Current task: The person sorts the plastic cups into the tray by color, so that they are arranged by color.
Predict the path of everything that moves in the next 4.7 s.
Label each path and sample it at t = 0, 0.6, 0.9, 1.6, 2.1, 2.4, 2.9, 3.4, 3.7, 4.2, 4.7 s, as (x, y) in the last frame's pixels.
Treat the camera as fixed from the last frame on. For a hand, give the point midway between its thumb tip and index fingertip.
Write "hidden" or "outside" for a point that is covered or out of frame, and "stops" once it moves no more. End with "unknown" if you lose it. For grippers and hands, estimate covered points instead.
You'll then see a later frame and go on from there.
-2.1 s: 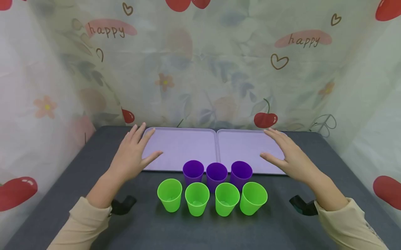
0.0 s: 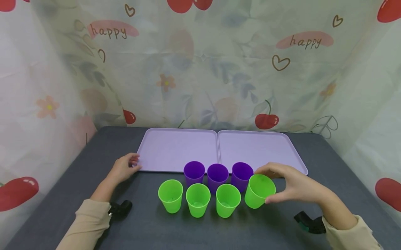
green plastic cup: (259, 190) (261, 178) (257, 166) (237, 150) (214, 145) (204, 142) (184, 143) (168, 146) (161, 146) (155, 152) (154, 155)
right hand: (258, 185) (261, 172) (257, 161) (237, 145) (214, 140) (203, 136) (184, 136) (167, 139) (160, 140) (154, 145) (154, 149)

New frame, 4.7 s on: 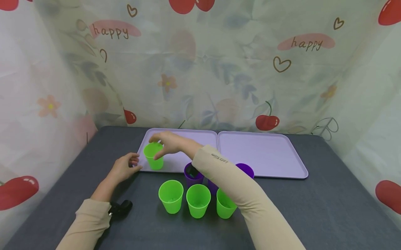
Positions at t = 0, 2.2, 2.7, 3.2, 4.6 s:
right hand: (154, 150) (228, 176) (230, 188) (229, 192) (230, 189)

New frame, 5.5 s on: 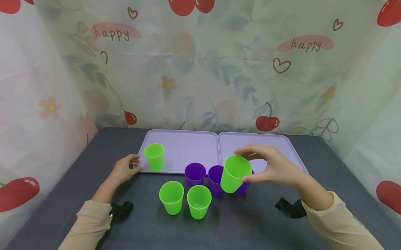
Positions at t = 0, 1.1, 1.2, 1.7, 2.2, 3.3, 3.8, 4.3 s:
green plastic cup: (236, 174) (220, 151) (219, 149) (208, 146) (198, 144) (185, 146) (180, 150) (176, 153)
right hand: (238, 166) (222, 144) (219, 143) (208, 140) (198, 138) (184, 140) (179, 143) (175, 146)

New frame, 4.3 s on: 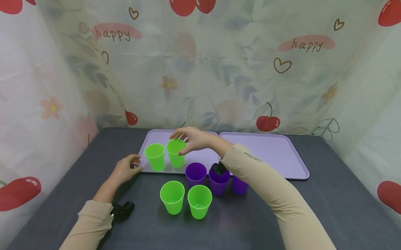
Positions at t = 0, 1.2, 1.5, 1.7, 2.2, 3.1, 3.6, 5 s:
right hand: (176, 146) (175, 150) (176, 148) (178, 143) (192, 143) (218, 170) (212, 183) (200, 194)

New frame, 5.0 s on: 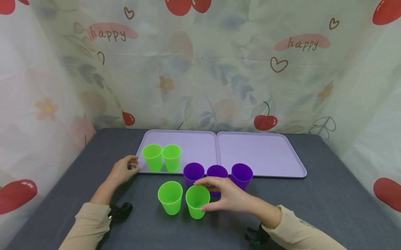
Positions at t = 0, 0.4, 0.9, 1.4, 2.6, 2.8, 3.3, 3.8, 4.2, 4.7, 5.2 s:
green plastic cup: (197, 201) (198, 201) (197, 202) (197, 202) (207, 192) (210, 188) (218, 180) (223, 175) (224, 172) (227, 158) (224, 148)
right hand: (198, 194) (198, 195) (198, 195) (198, 195) (207, 186) (210, 182) (219, 173) (225, 168) (227, 164) (229, 151) (226, 140)

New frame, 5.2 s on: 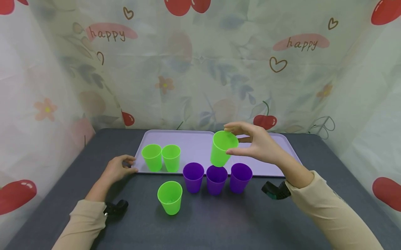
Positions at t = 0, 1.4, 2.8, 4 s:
green plastic cup: (224, 148) (202, 140) (191, 154) (191, 155)
right hand: (225, 140) (201, 133) (190, 149) (197, 137)

